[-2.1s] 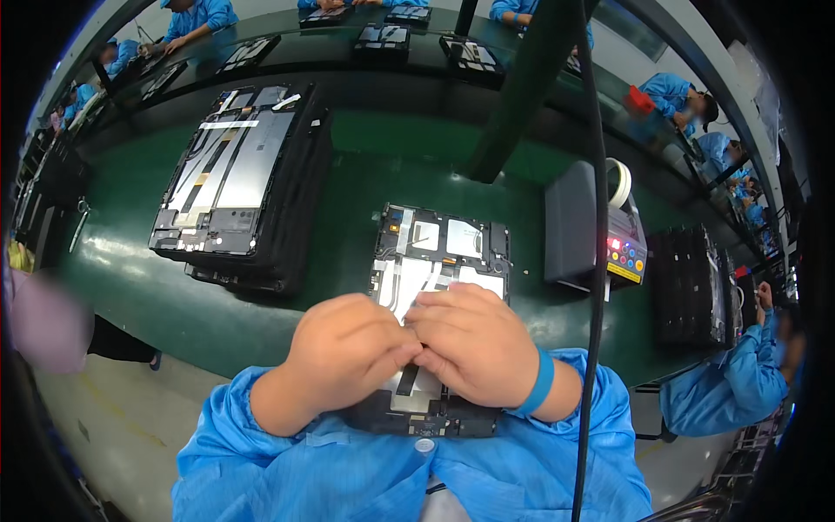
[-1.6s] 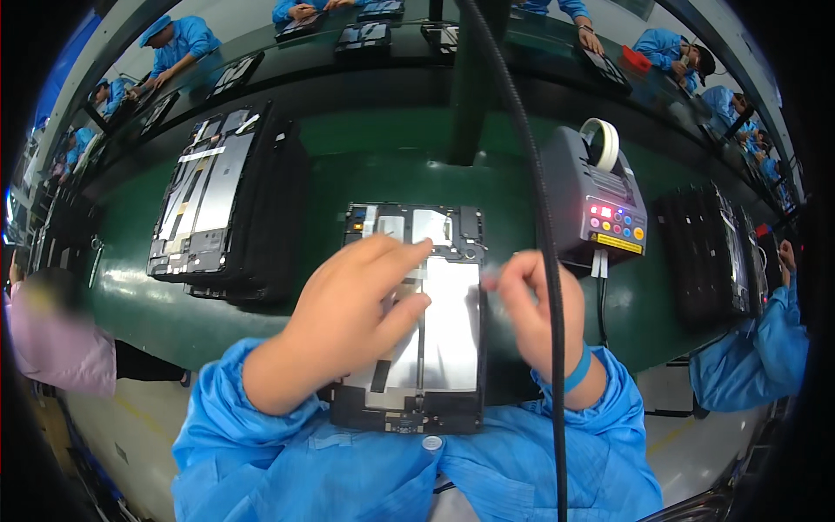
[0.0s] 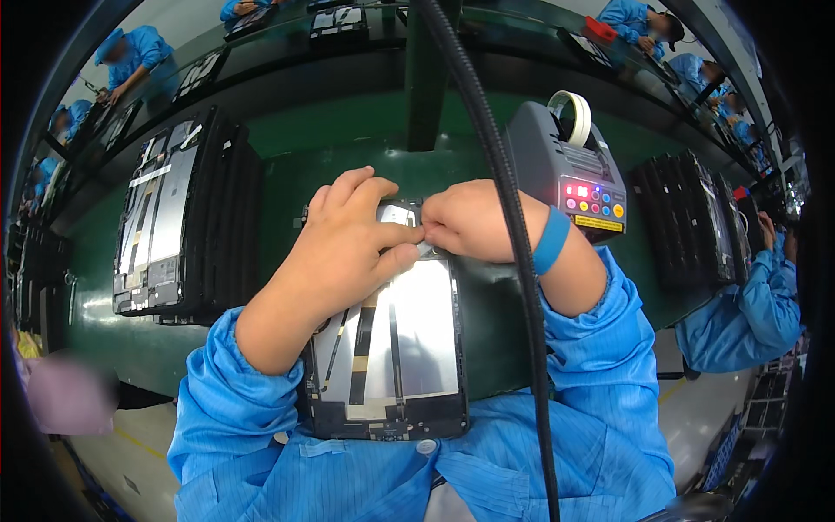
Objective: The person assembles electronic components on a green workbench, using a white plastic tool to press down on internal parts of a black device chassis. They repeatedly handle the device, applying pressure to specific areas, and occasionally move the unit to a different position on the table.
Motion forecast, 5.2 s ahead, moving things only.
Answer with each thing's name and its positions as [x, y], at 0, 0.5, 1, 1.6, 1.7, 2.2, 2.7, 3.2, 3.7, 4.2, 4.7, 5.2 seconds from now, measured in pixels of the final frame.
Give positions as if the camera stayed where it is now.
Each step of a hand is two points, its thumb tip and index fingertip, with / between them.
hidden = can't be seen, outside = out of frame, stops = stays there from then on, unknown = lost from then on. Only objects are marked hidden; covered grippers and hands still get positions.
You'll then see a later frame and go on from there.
black tablet chassis: [385, 317] [386, 318] [289, 314] [148, 198] stops
white tape strip: [425, 248] [434, 236] [357, 180] [193, 113] stops
white tape strip: hidden hidden hidden hidden hidden [573, 234] [369, 338] [329, 267] [304, 216] [333, 241] [336, 252] [345, 236]
white tape strip: hidden hidden hidden hidden hidden [579, 234] [390, 326] [348, 217] [318, 197] [332, 217] [342, 220] [343, 207]
left hand: [406, 257]/[410, 233] [392, 251]/[399, 174] [212, 399]/[209, 279] [69, 233]/[86, 192] [79, 305]/[74, 253] [348, 413]/[362, 394] [370, 351]/[364, 342] [320, 288]/[312, 257] [327, 292]/[321, 263] [331, 288]/[337, 254] [332, 290]/[334, 256] [328, 291]/[330, 252]
right hand: [433, 230]/[441, 231] [451, 240]/[471, 223] [374, 393]/[409, 241] [238, 291]/[262, 196] [408, 320]/[397, 245] [575, 236]/[560, 246] [386, 353]/[390, 338] [353, 257]/[351, 233] [341, 234]/[329, 212] [354, 232]/[351, 222] [349, 245]/[348, 229] [347, 222]/[363, 217]

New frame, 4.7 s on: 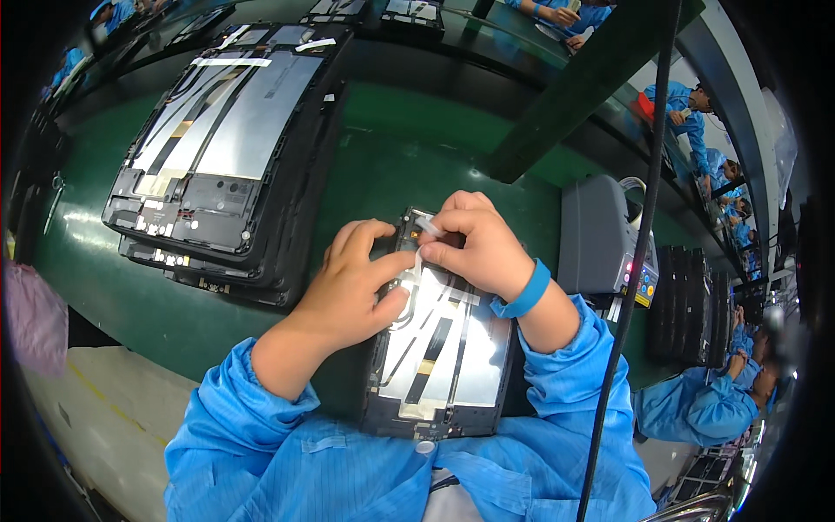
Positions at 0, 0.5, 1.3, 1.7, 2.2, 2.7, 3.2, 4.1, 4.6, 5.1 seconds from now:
black tablet chassis: [441, 326] [442, 326] [444, 333] [459, 324] [445, 336] [427, 326] [433, 329] stops
white tape strip: [419, 258] [427, 243] [427, 235] [427, 235] [427, 235] [427, 235] [427, 235] hidden hidden hidden
white tape strip: [427, 226] [427, 212] [443, 295] [452, 352] [536, 260] [491, 213] [497, 222] [480, 275] [485, 271] [490, 268]
left hand: [399, 294]/[409, 260] [394, 294]/[409, 255] [398, 293]/[408, 252] [449, 377]/[452, 360] [514, 299]/[527, 263] [473, 303]/[496, 273] [474, 329]/[507, 294] [464, 295]/[487, 264] [484, 276]/[486, 267] [479, 279]/[487, 259]
right hand: [426, 253]/[429, 237] [430, 229]/[442, 228] [456, 271]/[426, 249] [457, 365]/[457, 349] [554, 278]/[546, 276] [491, 252]/[503, 225] [492, 263]/[500, 230] [502, 276]/[502, 272] [500, 275]/[516, 264] [501, 261]/[513, 260]

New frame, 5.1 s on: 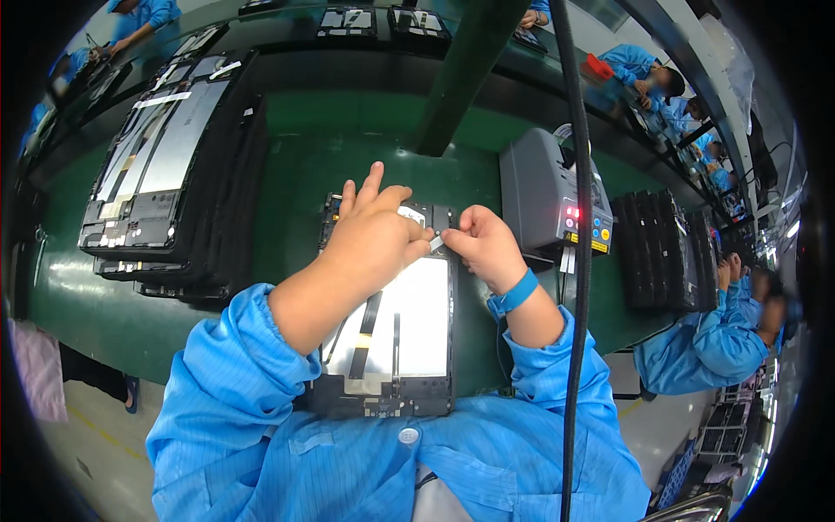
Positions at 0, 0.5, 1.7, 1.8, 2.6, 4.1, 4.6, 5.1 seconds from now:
black tablet chassis: [388, 308] [382, 306] [155, 128] stops
white tape strip: [436, 243] [435, 233] hidden hidden [229, 48] stops
white tape strip: hidden hidden [551, 253] [554, 255] [384, 312] [367, 239] [355, 229] [356, 222]
white tape strip: hidden hidden [559, 255] [562, 257] [415, 298] hidden hidden hidden
left hand: [417, 252]/[423, 232] [350, 424]/[296, 310] [360, 366]/[341, 297] [363, 366]/[347, 297] [378, 315]/[377, 314] [340, 269]/[354, 245] stops
right hand: [441, 232]/[455, 230] [429, 355]/[458, 284] [568, 268]/[550, 270] [567, 263]/[549, 267] [407, 315]/[417, 312] [372, 229]/[371, 226] [373, 240]/[373, 227] [376, 237]/[376, 222]

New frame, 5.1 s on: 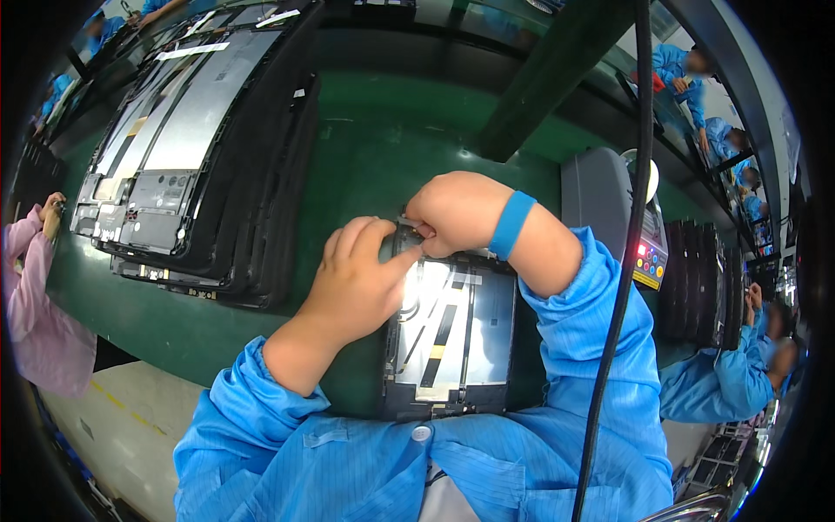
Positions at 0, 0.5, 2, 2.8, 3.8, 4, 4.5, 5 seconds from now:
black tablet chassis: [450, 320] [450, 317] [453, 329] [445, 318] [446, 318] [447, 318] [448, 320] [124, 79]
white tape strip: [410, 224] [427, 238] [424, 233] hidden hidden hidden [421, 239] hidden
white tape strip: hidden [426, 203] [532, 252] [501, 205] [500, 248] [500, 257] [502, 264] outside
left hand: [392, 277]/[415, 252] [397, 279]/[418, 255] [502, 296]/[523, 264] [472, 297]/[495, 262] [487, 262]/[489, 250] [489, 261]/[492, 247] [400, 428]/[384, 330] unknown
right hand: [432, 245]/[434, 228] [428, 228]/[440, 224] [540, 267]/[536, 264] [498, 256]/[506, 213] [504, 257]/[512, 253] [506, 250]/[518, 243] [485, 368]/[513, 317] [219, 74]/[259, 55]

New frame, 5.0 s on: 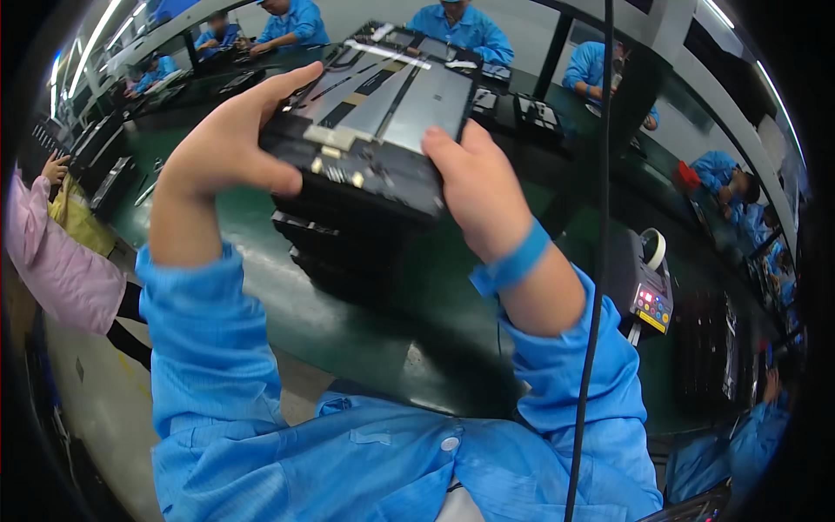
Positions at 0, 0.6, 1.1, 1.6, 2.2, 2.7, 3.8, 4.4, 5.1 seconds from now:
black tablet chassis: [378, 111] [360, 131] [356, 152] [356, 152] [356, 152] [350, 135] hidden hidden hidden
stack of tablet chassis: [359, 222] [365, 232] [368, 256] [366, 267] [359, 280] [354, 242] [202, 173] hidden hidden
stack of tablet chassis: [705, 350] [705, 350] [705, 350] [705, 350] [705, 350] [705, 350] [705, 350] [705, 350] [677, 324]
white tape strip: [461, 64] [437, 96] [435, 95] [435, 95] [435, 95] [424, 93] hidden hidden hidden
left hand: [294, 190]/[319, 75] [283, 175]/[276, 160] [271, 220]/[274, 200] [263, 231]/[277, 212] [264, 250]/[280, 228] [313, 270]/[298, 247] [162, 229]/[167, 223] [335, 288]/[339, 283] [640, 325]/[623, 311]
right hand: [427, 137]/[431, 133] [470, 92]/[440, 103] [461, 125]/[431, 133] [460, 140]/[431, 150] [448, 159]/[422, 168] [421, 230]/[405, 219] [261, 290]/[256, 262] [676, 402]/[670, 394] [682, 375]/[671, 364]

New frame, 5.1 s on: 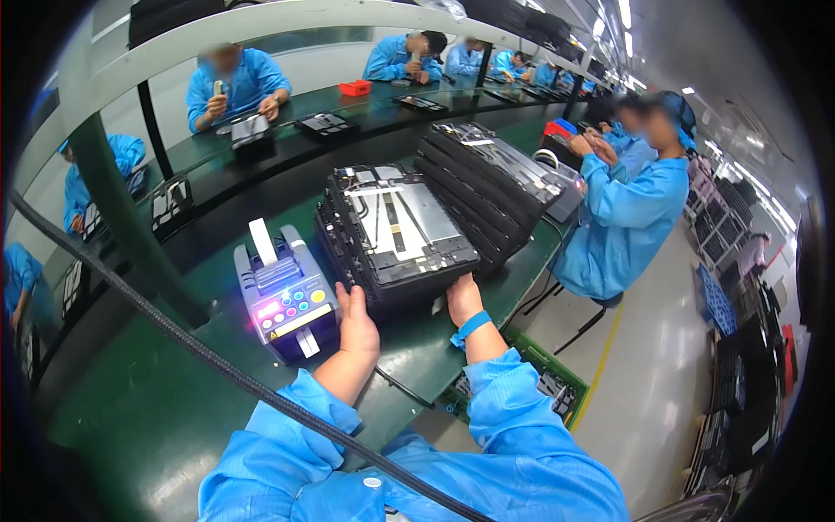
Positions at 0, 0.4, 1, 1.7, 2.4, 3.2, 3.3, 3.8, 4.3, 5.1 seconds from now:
stack of tablet chassis: [395, 241] [430, 298] [469, 263] [222, 432] [206, 459] stops
white tape strip: hidden hidden hidden hidden [292, 349] [193, 464] [169, 494] [123, 415] [109, 407] [120, 389]
white tape strip: hidden hidden hidden hidden [297, 347] hidden hidden hidden [98, 393] [104, 366]
left hand: [357, 286]/[342, 284] [391, 353]/[368, 338] [402, 298]/[367, 283] [177, 465]/[198, 444] [125, 421]/[165, 403] [153, 488]/[128, 451] [187, 497]/[156, 470] [141, 453]/[126, 442] [148, 443]/[140, 430] [148, 442]/[146, 415]
right hand: [466, 259]/[447, 261] [514, 294]/[485, 288] [588, 246]/[548, 229] [276, 398]/[247, 411] [223, 375]/[223, 354] [213, 464]/[220, 461] [197, 492]/[200, 485] [148, 438]/[144, 426] [134, 402]/[116, 392] [140, 398]/[132, 379]

